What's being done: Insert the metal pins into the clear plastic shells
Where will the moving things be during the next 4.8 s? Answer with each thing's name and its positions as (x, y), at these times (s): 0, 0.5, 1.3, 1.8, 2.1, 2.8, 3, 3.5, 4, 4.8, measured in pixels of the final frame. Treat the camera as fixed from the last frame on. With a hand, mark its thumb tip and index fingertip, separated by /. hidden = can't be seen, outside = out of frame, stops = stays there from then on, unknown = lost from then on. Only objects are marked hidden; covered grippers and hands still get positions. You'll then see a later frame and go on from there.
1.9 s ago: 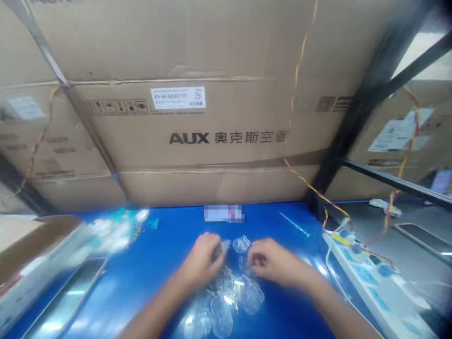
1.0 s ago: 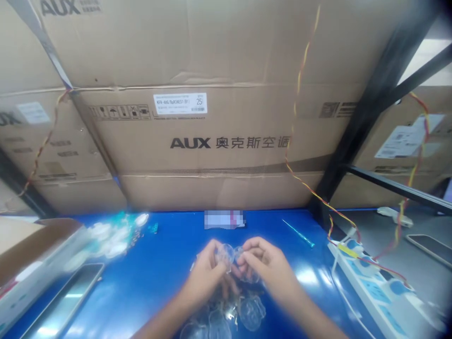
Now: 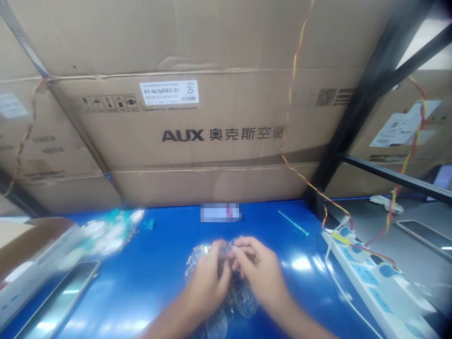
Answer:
clear plastic shell: (226, 251) (228, 252) (225, 249) (228, 252) (209, 238) (201, 234) (200, 230) (207, 235) (214, 242) (212, 242)
small metal pin: hidden hidden hidden hidden hidden hidden hidden (232, 231) (225, 242) (225, 244)
left hand: (229, 260)/(232, 246) (227, 264)/(229, 245) (231, 257)/(233, 247) (238, 259)/(236, 244) (216, 235)/(215, 232) (208, 231)/(203, 223) (209, 232)/(203, 223) (216, 237)/(212, 227) (225, 249)/(224, 237) (224, 251)/(221, 239)
right hand: (234, 247)/(232, 249) (234, 248)/(234, 252) (233, 245)/(232, 251) (234, 243)/(238, 253) (243, 244)/(245, 251) (240, 243)/(237, 244) (225, 247)/(223, 249) (237, 232)/(233, 237) (232, 247)/(224, 249) (225, 243)/(227, 255)

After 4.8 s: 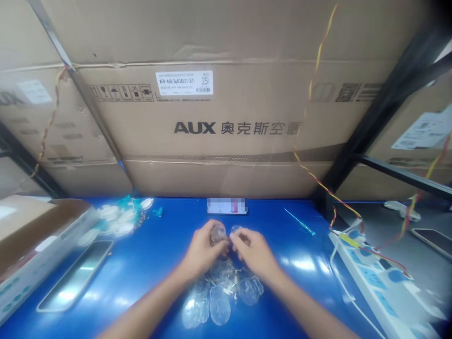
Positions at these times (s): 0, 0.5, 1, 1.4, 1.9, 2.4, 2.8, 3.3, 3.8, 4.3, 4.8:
clear plastic shell: (218, 234) (218, 231) (222, 235) (220, 235) (219, 234) (219, 234) (208, 226) (211, 226) (219, 230) (222, 233) (223, 236)
left hand: (230, 242)/(226, 232) (231, 238)/(224, 228) (231, 238)/(227, 230) (229, 238)/(224, 230) (228, 238)/(224, 230) (228, 239)/(226, 230) (218, 222)/(214, 223) (219, 224)/(217, 222) (228, 232)/(228, 227) (229, 242)/(229, 229) (230, 242)/(229, 242)
right hand: (231, 235)/(233, 246) (237, 230)/(235, 234) (234, 233)/(230, 234) (233, 236)/(227, 235) (231, 237)/(225, 236) (232, 234)/(234, 240) (247, 226)/(246, 234) (251, 223)/(249, 231) (235, 237)/(231, 234) (233, 241)/(227, 241) (234, 241)/(228, 240)

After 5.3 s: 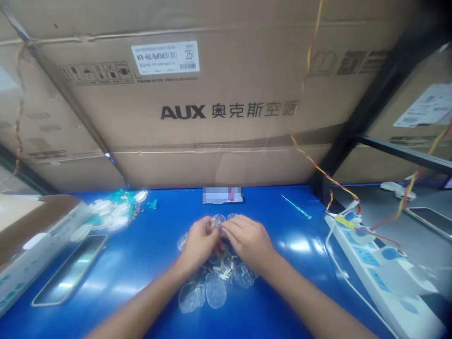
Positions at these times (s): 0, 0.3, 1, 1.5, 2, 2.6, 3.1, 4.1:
clear plastic shell: (218, 222) (216, 220) (218, 221) (219, 223) (219, 223) (219, 222) (220, 224) (200, 206)
left hand: (223, 228)/(221, 230) (220, 222)/(217, 225) (224, 227)/(220, 231) (222, 231)/(220, 236) (224, 231)/(220, 236) (228, 225)/(224, 225) (222, 217)/(224, 225) (205, 206)/(199, 209)
right hand: (228, 229)/(223, 232) (229, 226)/(224, 229) (227, 227)/(229, 233) (227, 228)/(229, 235) (227, 227)/(230, 236) (230, 216)/(237, 230) (227, 221)/(227, 228) (241, 215)/(244, 225)

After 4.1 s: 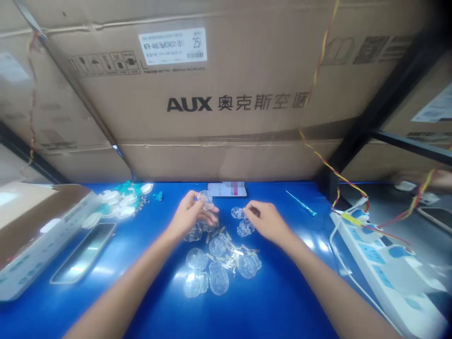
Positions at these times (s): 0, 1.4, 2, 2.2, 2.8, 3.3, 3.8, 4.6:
clear plastic shell: (205, 199) (223, 217) (224, 217) (225, 216) (226, 216) (224, 216) (220, 212) (200, 202)
left hand: (209, 198)/(204, 201) (232, 223)/(231, 215) (235, 222)/(232, 214) (235, 221)/(233, 214) (236, 221)/(232, 217) (233, 220)/(230, 216) (227, 214)/(222, 208) (207, 197)/(205, 199)
right hand: (245, 209)/(248, 219) (241, 215)/(236, 217) (242, 217)/(237, 219) (240, 218)/(235, 219) (241, 218)/(235, 219) (238, 219)/(231, 221) (241, 214)/(233, 214) (253, 207)/(250, 213)

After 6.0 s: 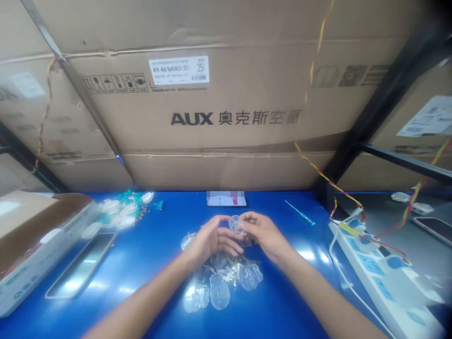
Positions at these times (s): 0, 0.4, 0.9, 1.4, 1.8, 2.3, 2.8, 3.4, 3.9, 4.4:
clear plastic shell: (237, 224) (264, 209) (262, 215) stops
clear plastic shell: (239, 224) (239, 224) (239, 224) (239, 224) (239, 224) (238, 223) (233, 226) (203, 209) (208, 211) (211, 212)
left hand: (221, 217)/(235, 221) (214, 212)/(220, 214) (215, 212)/(221, 215) (217, 214)/(222, 217) (211, 219)/(208, 217) (213, 236)/(208, 229) (225, 237)/(222, 224) (208, 210)/(210, 208) (212, 212)/(214, 213) (213, 214)/(215, 215)
right hand: (239, 224)/(240, 222) (265, 210)/(266, 209) (264, 214)/(265, 214) (266, 214)/(266, 212) (262, 210)/(260, 211) (243, 229)/(241, 219) (241, 225)/(244, 234) (230, 242)/(226, 239) (230, 249)/(231, 253) (224, 248)/(221, 245)

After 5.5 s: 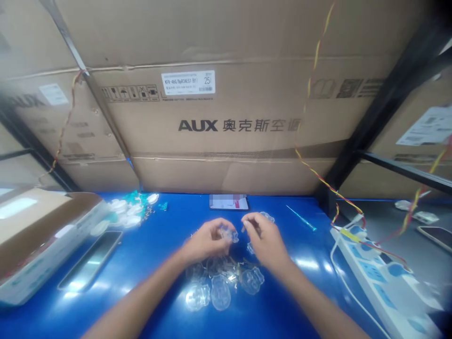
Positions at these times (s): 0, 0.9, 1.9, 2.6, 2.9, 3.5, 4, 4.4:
clear plastic shell: (228, 234) (224, 237) (224, 244) (225, 245) (225, 246) (226, 245) (224, 243) (222, 240)
small metal pin: (243, 227) (235, 239) (232, 249) (232, 246) (233, 246) (233, 246) hidden hidden
left hand: (234, 240)/(235, 231) (228, 247)/(229, 228) (229, 254)/(233, 234) (233, 255)/(232, 236) (236, 255)/(235, 239) (233, 257)/(233, 238) (236, 251)/(235, 235) (230, 244)/(230, 231)
right hand: (247, 221)/(243, 224) (242, 243)/(233, 244) (244, 260)/(231, 256) (240, 252)/(232, 252) (240, 250)/(233, 250) (242, 254)/(231, 254) (239, 250)/(227, 251) (234, 253)/(223, 249)

